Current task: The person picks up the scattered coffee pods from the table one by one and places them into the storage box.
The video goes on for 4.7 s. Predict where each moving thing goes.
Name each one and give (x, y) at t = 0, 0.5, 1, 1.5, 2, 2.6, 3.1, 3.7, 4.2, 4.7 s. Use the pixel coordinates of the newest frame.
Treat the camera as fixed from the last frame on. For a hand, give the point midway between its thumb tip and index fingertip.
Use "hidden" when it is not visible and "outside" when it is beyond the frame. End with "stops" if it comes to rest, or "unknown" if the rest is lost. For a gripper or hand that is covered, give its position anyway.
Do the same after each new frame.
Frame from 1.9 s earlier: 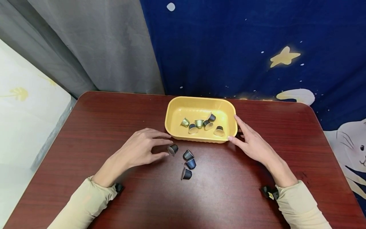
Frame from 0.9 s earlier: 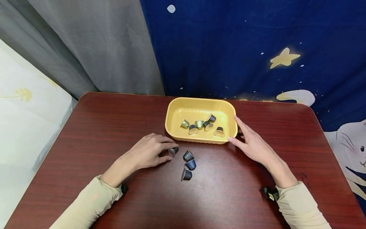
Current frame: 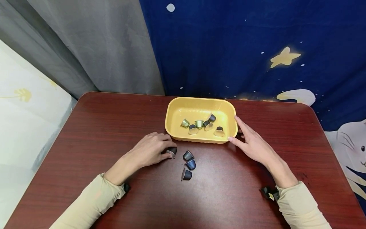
dark coffee pod: (172, 152) (173, 155) (173, 160) (176, 164) (177, 162) (178, 156) (179, 148) (181, 133) (180, 126) (180, 122)
left hand: (171, 151) (171, 156) (173, 159) (176, 164) (177, 162) (178, 156) (178, 147) (180, 133) (179, 125) (179, 121)

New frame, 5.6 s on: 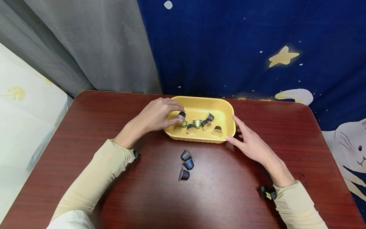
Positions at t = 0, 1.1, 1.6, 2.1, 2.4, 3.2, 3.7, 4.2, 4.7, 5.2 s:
dark coffee pod: (181, 116) (185, 110) (188, 111) (190, 111) (190, 111) (190, 115) stops
left hand: (180, 116) (183, 111) (187, 112) (189, 111) (190, 111) (189, 115) (187, 114) (186, 114) (186, 117) (186, 123)

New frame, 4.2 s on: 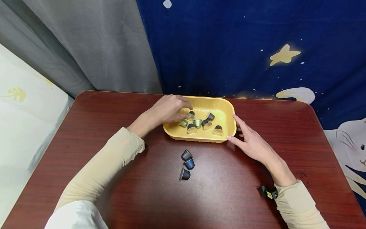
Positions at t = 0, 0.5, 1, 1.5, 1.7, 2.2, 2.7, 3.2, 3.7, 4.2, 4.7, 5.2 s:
left hand: (187, 114) (187, 117) (186, 123) (186, 128) (186, 134) (184, 141) (184, 148) (185, 154) (185, 157) stops

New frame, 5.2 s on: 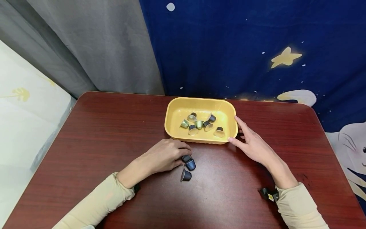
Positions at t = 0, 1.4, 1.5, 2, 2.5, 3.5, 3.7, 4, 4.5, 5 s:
dark gray coffee pod: (186, 158) (181, 165) (181, 165) (182, 163) (182, 158) (184, 150) (183, 148) (183, 142) (183, 135) (182, 129)
left hand: (184, 159) (180, 165) (180, 165) (180, 163) (181, 160) (182, 151) (181, 150) (181, 145) (182, 135) (181, 130)

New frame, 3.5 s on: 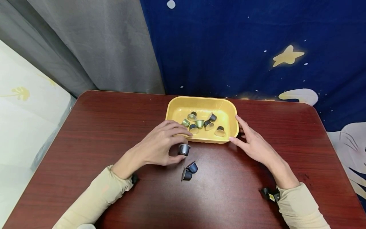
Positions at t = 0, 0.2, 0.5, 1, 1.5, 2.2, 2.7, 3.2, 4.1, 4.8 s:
dark gray coffee pod: (184, 149) (184, 148) (184, 142) (184, 134) (183, 128) (183, 124) (183, 123) (184, 123) (184, 123) (181, 132)
left hand: (182, 151) (182, 150) (181, 144) (182, 135) (181, 130) (182, 126) stops

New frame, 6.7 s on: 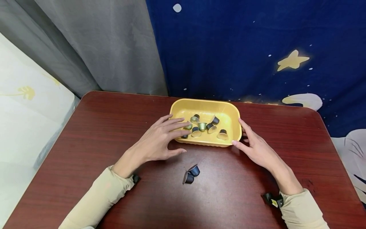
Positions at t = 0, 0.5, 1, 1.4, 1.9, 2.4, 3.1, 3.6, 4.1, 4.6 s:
left hand: (185, 142) (185, 148) (184, 154) (183, 161) (183, 169) (183, 177) (185, 183) (187, 185) (185, 183) (185, 178)

